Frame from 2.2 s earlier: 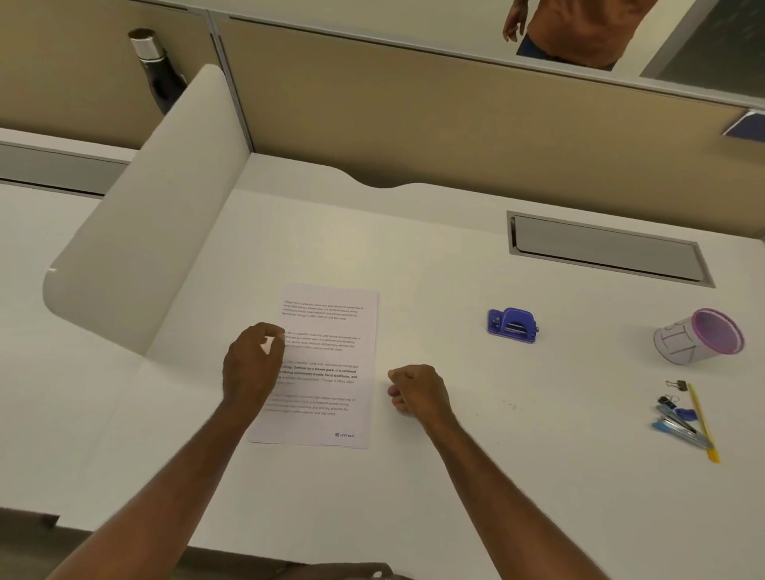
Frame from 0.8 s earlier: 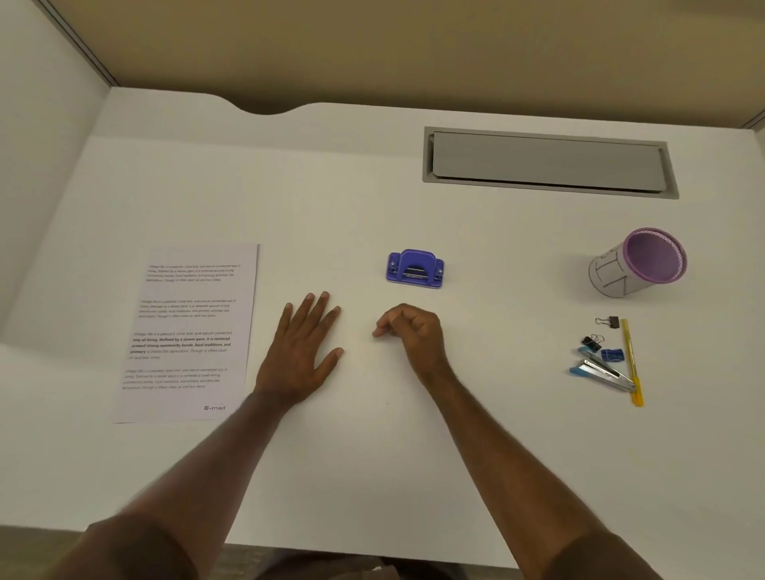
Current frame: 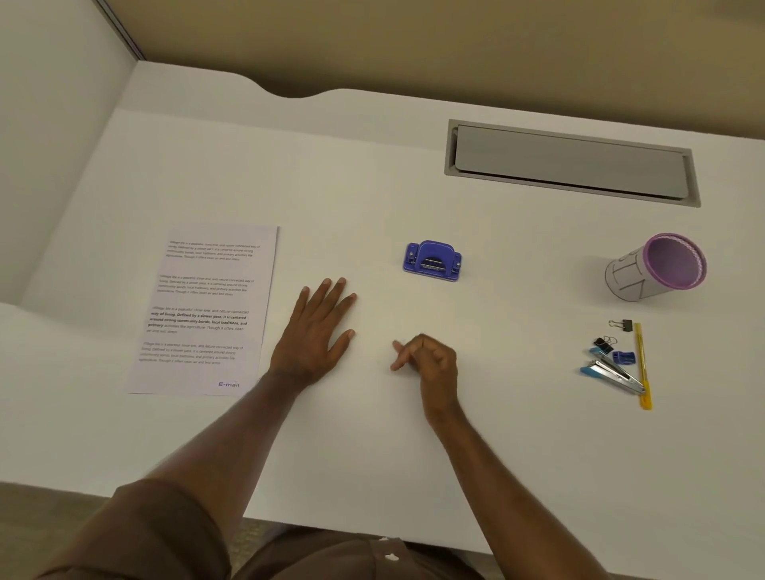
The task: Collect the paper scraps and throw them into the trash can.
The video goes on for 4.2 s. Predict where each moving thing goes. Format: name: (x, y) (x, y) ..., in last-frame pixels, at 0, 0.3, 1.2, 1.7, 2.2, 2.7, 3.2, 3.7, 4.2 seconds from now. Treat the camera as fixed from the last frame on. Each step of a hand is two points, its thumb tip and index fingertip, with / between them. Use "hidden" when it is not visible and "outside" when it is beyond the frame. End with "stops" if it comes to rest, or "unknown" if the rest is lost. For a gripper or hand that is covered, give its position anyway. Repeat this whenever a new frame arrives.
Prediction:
right hand: (412, 350)/(399, 364) (390, 360)/(384, 381) (456, 346)/(460, 361) (454, 313)/(441, 316) (428, 325)/(418, 330) (435, 330)/(426, 331) (442, 337)/(429, 330) (579, 259)/(576, 256) (693, 260)/(689, 257)

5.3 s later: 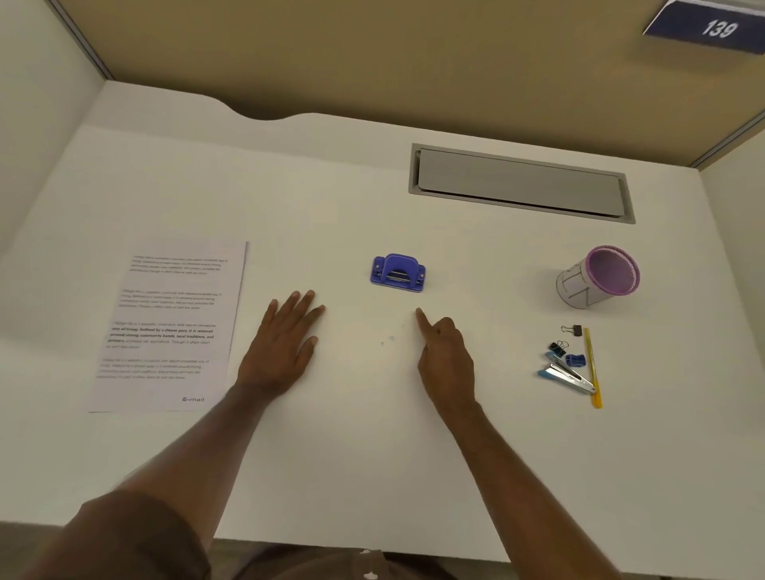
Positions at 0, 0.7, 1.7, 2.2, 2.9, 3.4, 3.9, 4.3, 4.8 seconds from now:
small white paper scraps: (391, 338) (391, 338) (373, 348) hidden hidden hidden hidden hidden hidden
right hand: (436, 346)/(424, 308) (408, 361)/(398, 335) (391, 358)/(377, 342) (376, 349)/(371, 341) (393, 359)/(382, 354) (503, 269)/(500, 267) (634, 262)/(638, 271) (639, 261)/(646, 269) (598, 284)/(582, 273)

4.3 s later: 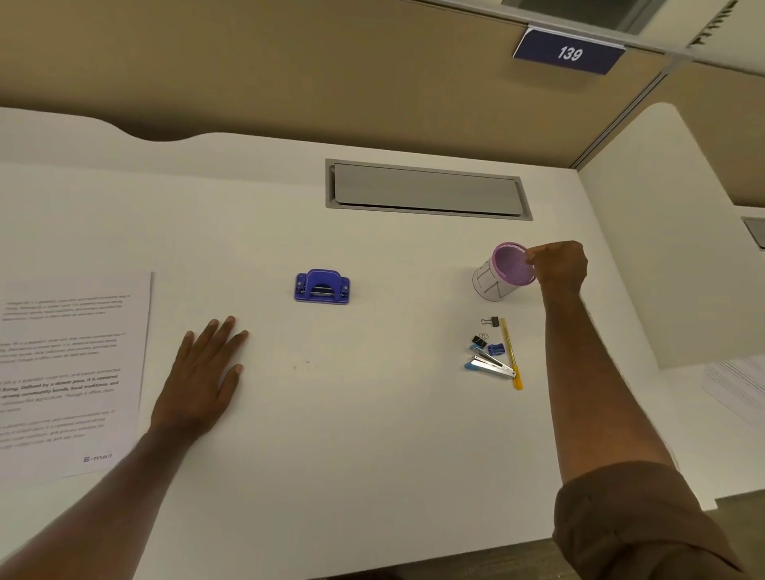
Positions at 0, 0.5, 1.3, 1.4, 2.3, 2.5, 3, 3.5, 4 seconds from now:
right hand: (533, 254)/(540, 260) (500, 278)/(487, 269) (334, 381)/(315, 356) (338, 382)/(320, 361) (297, 367)/(297, 365) (297, 363)/(304, 366) (320, 355)/(320, 360) (310, 362)/(310, 361) (431, 275)/(425, 279)

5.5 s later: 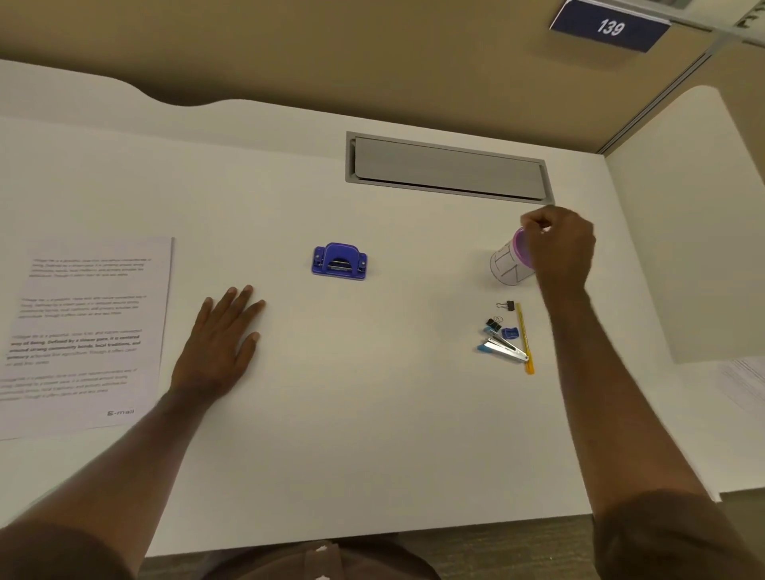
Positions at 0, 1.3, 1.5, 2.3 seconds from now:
right hand: (532, 224)/(524, 224) (437, 300)/(439, 303) (537, 242)/(537, 255) (553, 240)/(554, 242)

